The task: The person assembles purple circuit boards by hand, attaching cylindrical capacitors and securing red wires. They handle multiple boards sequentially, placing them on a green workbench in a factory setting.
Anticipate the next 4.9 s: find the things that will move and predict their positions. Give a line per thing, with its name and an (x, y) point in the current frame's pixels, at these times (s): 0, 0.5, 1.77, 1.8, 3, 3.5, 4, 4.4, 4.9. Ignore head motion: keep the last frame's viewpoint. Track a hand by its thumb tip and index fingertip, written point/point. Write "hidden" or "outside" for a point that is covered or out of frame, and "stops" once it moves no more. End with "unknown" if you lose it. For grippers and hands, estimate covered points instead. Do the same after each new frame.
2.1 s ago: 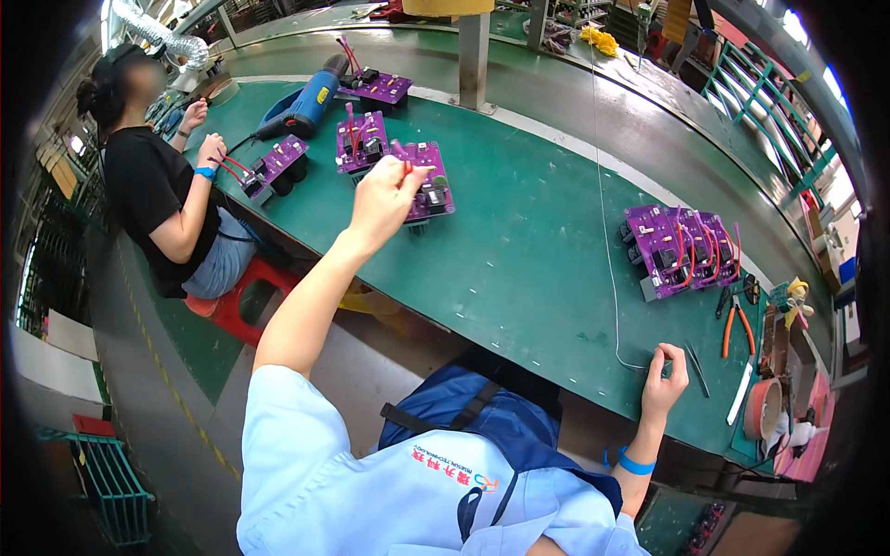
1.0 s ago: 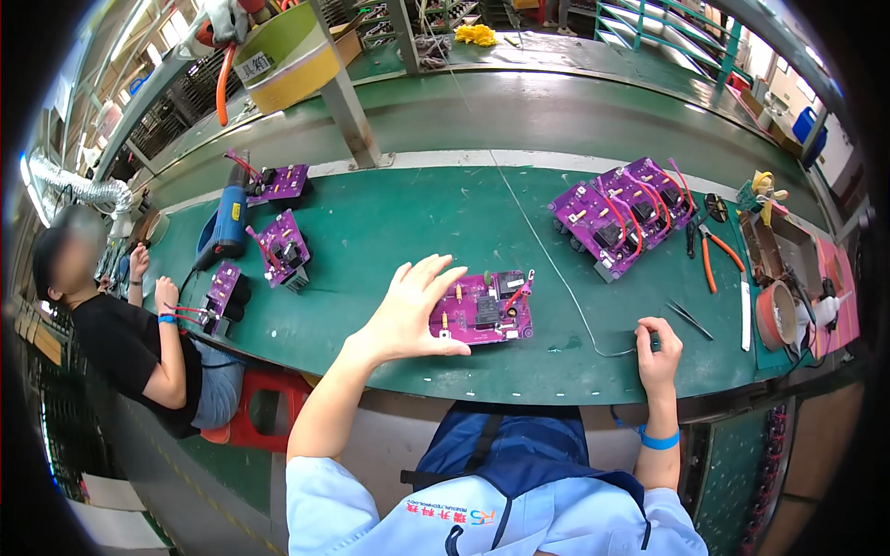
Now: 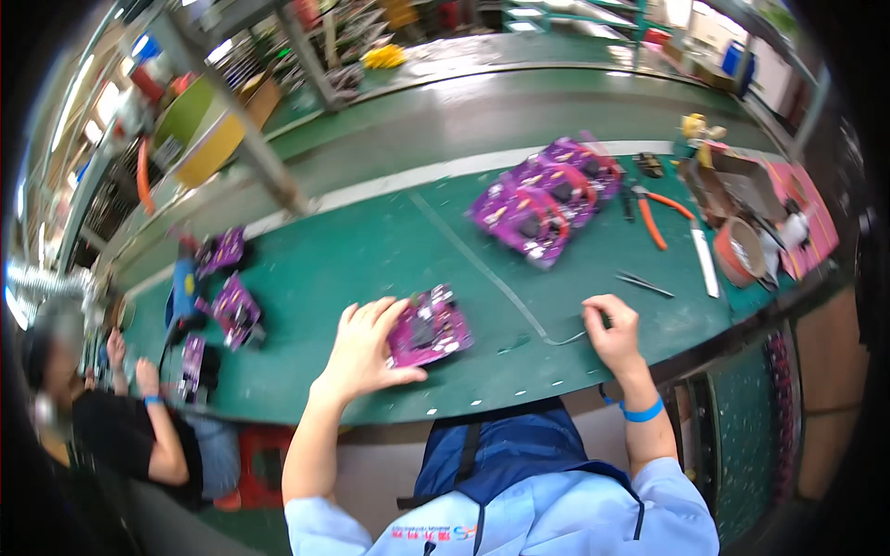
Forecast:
purple circuit board with red wires: (424, 329) (419, 299) (422, 304) (423, 303) (440, 294) stops
soldering iron: (759, 225) (759, 225) (753, 204) (754, 204) (519, 376) (481, 384) (484, 395) (522, 394) (605, 371)
left hand: (419, 373)/(403, 304) (391, 312)/(422, 285) (418, 326)/(417, 318) (418, 326)/(415, 319) (409, 295)/(416, 284) (412, 298)/(419, 289) (410, 298)/(416, 289) stops
right hand: (589, 309)/(588, 304) (665, 266)/(665, 259) (777, 216)/(768, 210) (776, 215)/(765, 208) (510, 366)/(510, 356) (482, 373)/(492, 364) (494, 394)/(497, 386) (519, 387)/(522, 376) (586, 371)/(588, 357)

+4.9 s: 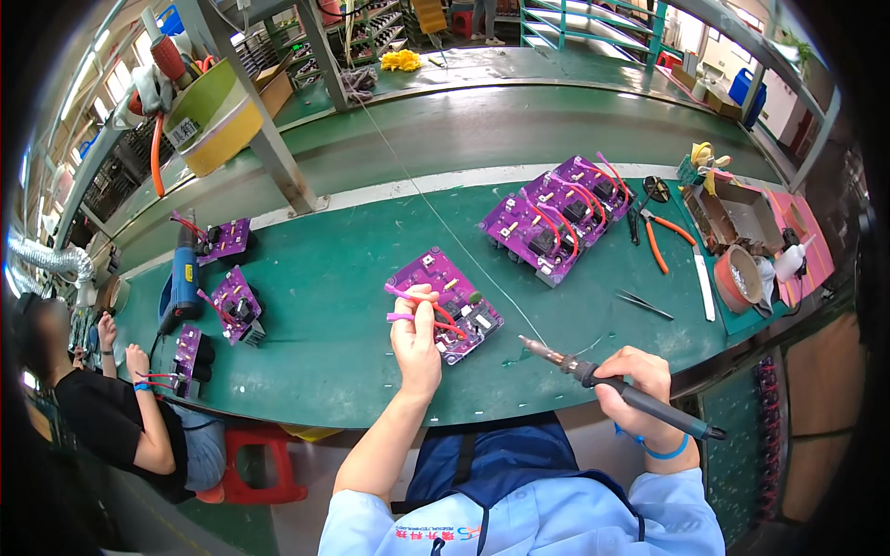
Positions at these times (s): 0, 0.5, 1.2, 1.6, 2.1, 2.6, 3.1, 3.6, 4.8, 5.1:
purple circuit board with red wires: (445, 304) (448, 305) (448, 306) (434, 313) (441, 311) (443, 313) (440, 312) (450, 311) (450, 326) (447, 327)
soldering iron: (622, 389) (560, 384) (685, 345) (774, 254) (747, 243) (754, 247) stops
left hand: (422, 303)/(428, 290) (430, 311)/(432, 294) (458, 318)/(452, 299) (457, 312)/(470, 297) (474, 317)/(477, 294) (474, 308)/(476, 289) (359, 251)/(360, 258) (403, 274)/(425, 277) (396, 285)/(420, 289) (394, 287)/(417, 291)
right hand: (595, 389)/(598, 375) (526, 377)/(533, 366) (678, 340)/(688, 340) (789, 260)/(776, 254) (769, 245)/(753, 246) (764, 242)/(752, 235) (659, 305)/(653, 300) (502, 362)/(503, 337) (483, 376)/(493, 366) (471, 382)/(482, 352)

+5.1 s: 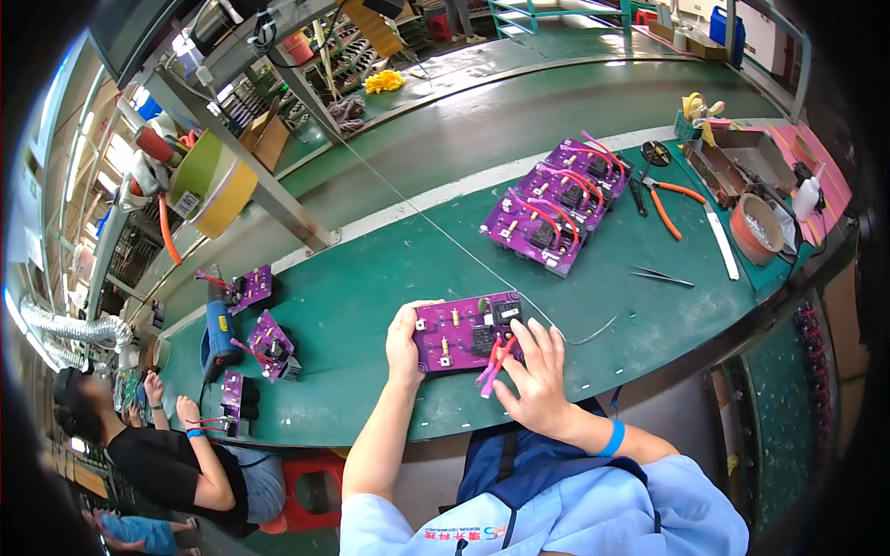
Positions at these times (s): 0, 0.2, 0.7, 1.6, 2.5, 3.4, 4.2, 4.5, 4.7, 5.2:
purple circuit board with red wires: (469, 334) (471, 333) (475, 333) (468, 319) (482, 329) (479, 320) (477, 313) (474, 320) (473, 323) (509, 422)
left hand: (410, 306)/(434, 304) (411, 308)/(435, 304) (417, 307)/(438, 304) (421, 303)/(436, 298) (437, 338)/(441, 296) (426, 299)/(445, 307) (412, 294)/(440, 303) (416, 304)/(439, 308) (424, 315)/(439, 306) (464, 458)/(474, 400)
right hand: (497, 384)/(502, 354) (501, 386)/(506, 358) (509, 357)/(514, 349) (484, 355)/(452, 305) (464, 306)/(471, 310) (460, 281)/(462, 271) (560, 237)/(548, 232) (554, 257)/(545, 252) (545, 266)/(538, 263) (538, 395)/(473, 353)

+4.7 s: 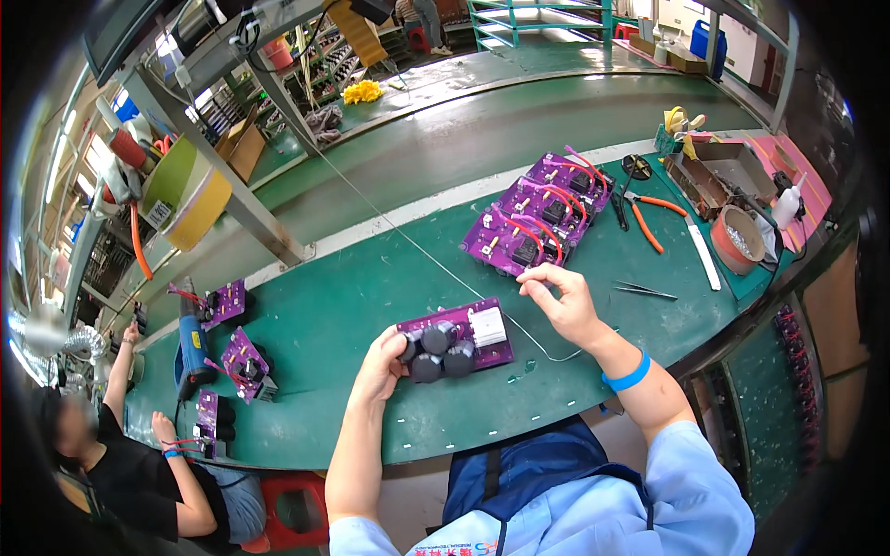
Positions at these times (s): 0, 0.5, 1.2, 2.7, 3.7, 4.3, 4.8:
purple circuit board with red wires: (453, 342) (494, 443) (593, 327) (411, 174) (426, 213) stops
purple circuit board with red wires: (248, 366) (248, 366) (248, 366) (374, 412) (442, 379) (450, 370) (450, 365)
left hand: (403, 335)/(418, 325) (453, 481)/(460, 423) (398, 412)/(398, 388) (379, 384)/(387, 386) (444, 415)/(430, 349) (459, 400)/(448, 340) (460, 401)/(444, 337)
right hand: (528, 284)/(521, 281) (524, 414)/(456, 374) (618, 371)/(593, 281) (408, 195)/(416, 149) (454, 362)/(440, 346) (456, 346)/(455, 351) (474, 336)/(473, 338)

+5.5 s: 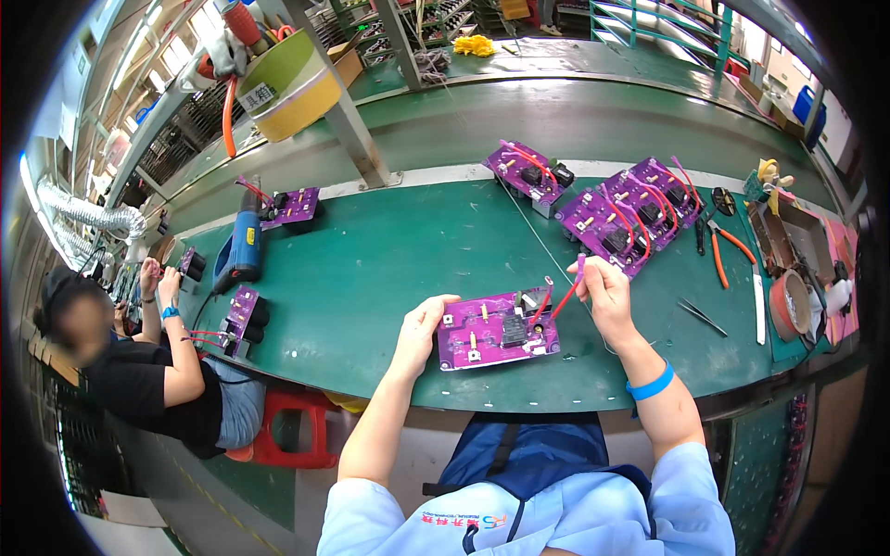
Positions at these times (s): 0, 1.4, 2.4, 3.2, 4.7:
purple circuit board with red wires: (496, 329) (520, 322) (492, 336) (500, 350) (504, 344)
left hand: (441, 300)/(456, 298) (506, 359)/(506, 290) (476, 362)/(454, 296) (480, 382)/(459, 338) (441, 300)/(478, 315)
right hand: (585, 264)/(571, 271) (578, 272)/(565, 280) (518, 349)/(503, 320) (523, 381)/(508, 372) (511, 322)/(513, 332)

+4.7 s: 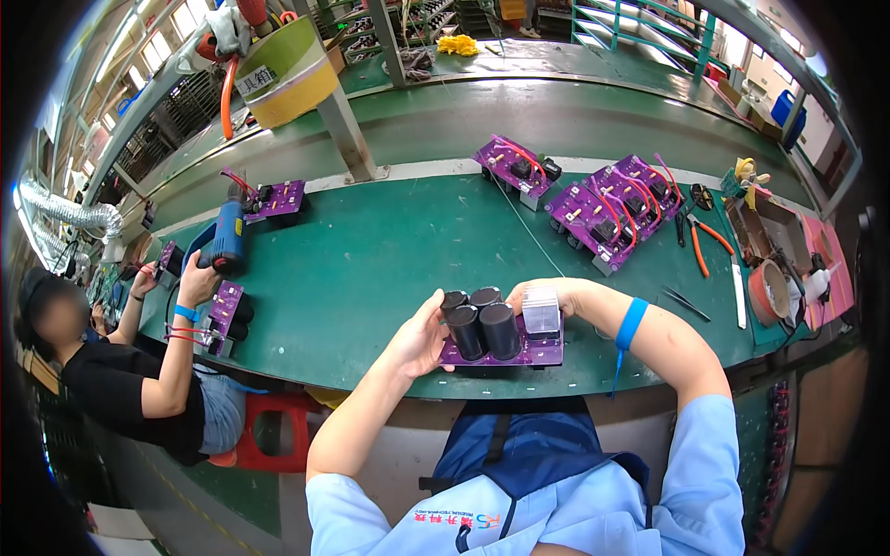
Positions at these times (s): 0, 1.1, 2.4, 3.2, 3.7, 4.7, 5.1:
purple circuit board with red wires: (501, 331) (495, 335) (472, 195) (483, 204) stops
purple circuit board with red wires: (228, 317) (228, 317) (236, 311) (462, 315) (471, 318) (480, 323) (487, 317)
left hand: (436, 289)/(471, 305) (456, 325)/(466, 306) (219, 296)/(222, 303) (498, 351)/(486, 278) (510, 351)/(485, 293) (515, 352)/(489, 290) (499, 345)/(463, 279)
right hand: (503, 311)/(505, 321) (492, 309)/(501, 327) (474, 216)/(463, 191) (508, 305)/(507, 313) (511, 291)/(509, 300) (527, 297)/(530, 310) (547, 284)/(540, 288)

